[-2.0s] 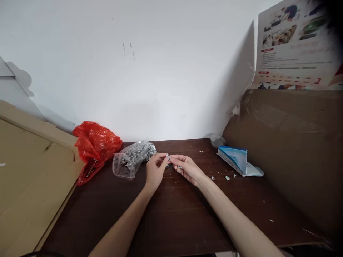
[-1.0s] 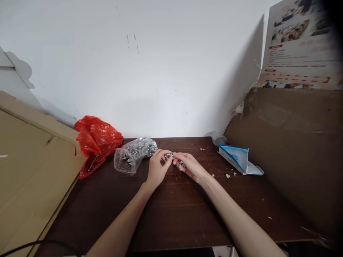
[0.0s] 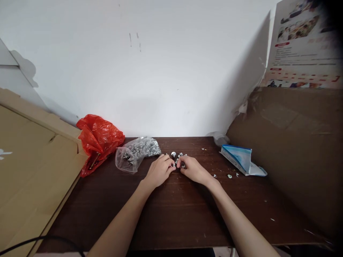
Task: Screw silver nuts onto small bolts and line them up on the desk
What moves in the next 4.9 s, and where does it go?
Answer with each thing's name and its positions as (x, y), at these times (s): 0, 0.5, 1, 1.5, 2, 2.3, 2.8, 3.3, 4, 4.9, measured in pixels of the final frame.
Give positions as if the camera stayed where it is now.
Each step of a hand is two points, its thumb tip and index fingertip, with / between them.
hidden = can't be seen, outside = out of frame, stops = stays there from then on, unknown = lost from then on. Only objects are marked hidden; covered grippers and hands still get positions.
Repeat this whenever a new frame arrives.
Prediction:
small silver bolt: (174, 164) (173, 165) hidden hidden hidden hidden hidden hidden (149, 187) (149, 187)
silver nut: hidden hidden (183, 170) (183, 170) (182, 171) (178, 175) (179, 176) (178, 187) stops
large flat silver washer: hidden hidden hidden hidden hidden hidden hidden (191, 183) hidden (209, 186)
left hand: (175, 167)/(174, 168) (174, 167)/(173, 169) (174, 167)/(172, 170) (165, 159)/(165, 163) (163, 158)/(165, 156) (173, 163)/(179, 158) (175, 162)/(179, 165) (148, 181)/(154, 181) (158, 161)/(161, 158) (166, 159)/(169, 157)
right hand: (185, 169)/(178, 168) (187, 164)/(178, 165) (190, 159)/(187, 157) (184, 159)/(182, 158) (183, 172)/(182, 171) (181, 178)/(180, 177) (183, 179)/(181, 178) (188, 187)/(185, 184) (207, 182)/(206, 184) (168, 150)/(168, 164)

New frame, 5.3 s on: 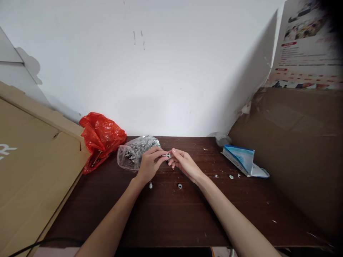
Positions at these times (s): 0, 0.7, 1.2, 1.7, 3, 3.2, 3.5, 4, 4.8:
right hand: (171, 150)/(168, 156) (169, 159)/(169, 154) (172, 152)/(170, 159) (170, 158)/(171, 150) (169, 159)/(170, 153) (171, 154)/(170, 159) (171, 155)/(170, 153) (169, 159)/(170, 155) (167, 159)/(168, 158)

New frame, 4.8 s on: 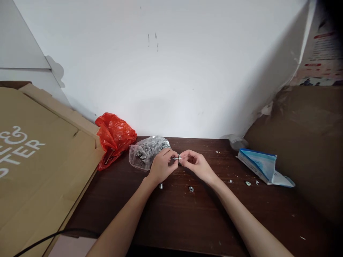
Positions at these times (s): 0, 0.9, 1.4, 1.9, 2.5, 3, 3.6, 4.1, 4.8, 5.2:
left hand: (175, 160)/(178, 160) (177, 160)/(179, 160) (177, 160)/(179, 160) (177, 159)/(179, 160) (177, 159)/(179, 159) (179, 158)/(181, 158) (175, 158)/(181, 152) (174, 158)/(182, 151) (171, 156)/(178, 149) (175, 157)/(179, 155)
right hand: (179, 160)/(179, 158) (181, 157)/(181, 156) (180, 161)/(180, 156) (180, 160)/(180, 156) (181, 157)/(181, 158) (181, 156)/(181, 163) (182, 156)/(183, 155) stops

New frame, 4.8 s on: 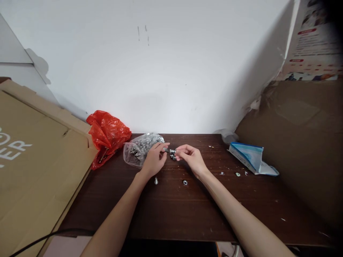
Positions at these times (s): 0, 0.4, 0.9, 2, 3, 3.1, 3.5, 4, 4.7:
small silver bolt: (172, 151) (171, 152) (171, 151) (172, 152) (169, 152) (170, 151) (172, 150) (178, 148) (175, 149)
left hand: (165, 153)/(171, 145) (169, 154)/(172, 151) (166, 149)/(172, 147) (170, 152)/(169, 155) (167, 144)/(167, 161) (165, 143)/(169, 157) (174, 154)/(171, 151) (175, 158)/(175, 156) (179, 161)/(176, 145)

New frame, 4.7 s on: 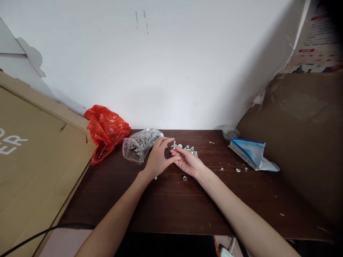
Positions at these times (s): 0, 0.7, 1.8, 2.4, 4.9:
silver nut: (184, 178) (184, 176) (190, 183) hidden (215, 176)
small silver bolt: (174, 145) (168, 142) (165, 140) (165, 143) (166, 144)
left hand: (178, 156)/(176, 140) (171, 144)/(172, 144) (169, 143)/(169, 143) (169, 145)/(170, 144) (168, 146)/(169, 142)
right hand: (174, 147)/(175, 147) (182, 177)/(183, 173) (190, 183)/(190, 184) (213, 176)/(215, 171) (195, 140)/(188, 136)

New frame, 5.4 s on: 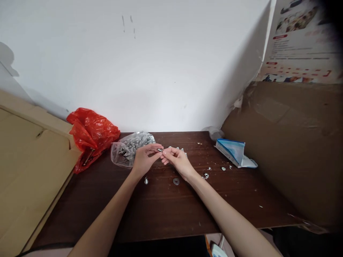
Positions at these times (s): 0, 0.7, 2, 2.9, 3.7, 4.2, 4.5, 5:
small silver bolt: (160, 150) (173, 154) (167, 160) (155, 174) (149, 182) stops
left hand: (163, 153)/(162, 147) (172, 178)/(178, 173) (167, 160)/(168, 160) (155, 173)/(157, 175) (161, 176)/(158, 180) (157, 159)/(160, 161) (159, 160)/(161, 158) (159, 152)/(159, 158)
right hand: (163, 152)/(162, 154) (172, 149)/(172, 149) (165, 152)/(168, 158) (164, 160)/(163, 158) (167, 158)/(164, 157) (171, 162)/(164, 159) (166, 161)/(163, 160) (163, 154)/(164, 152)

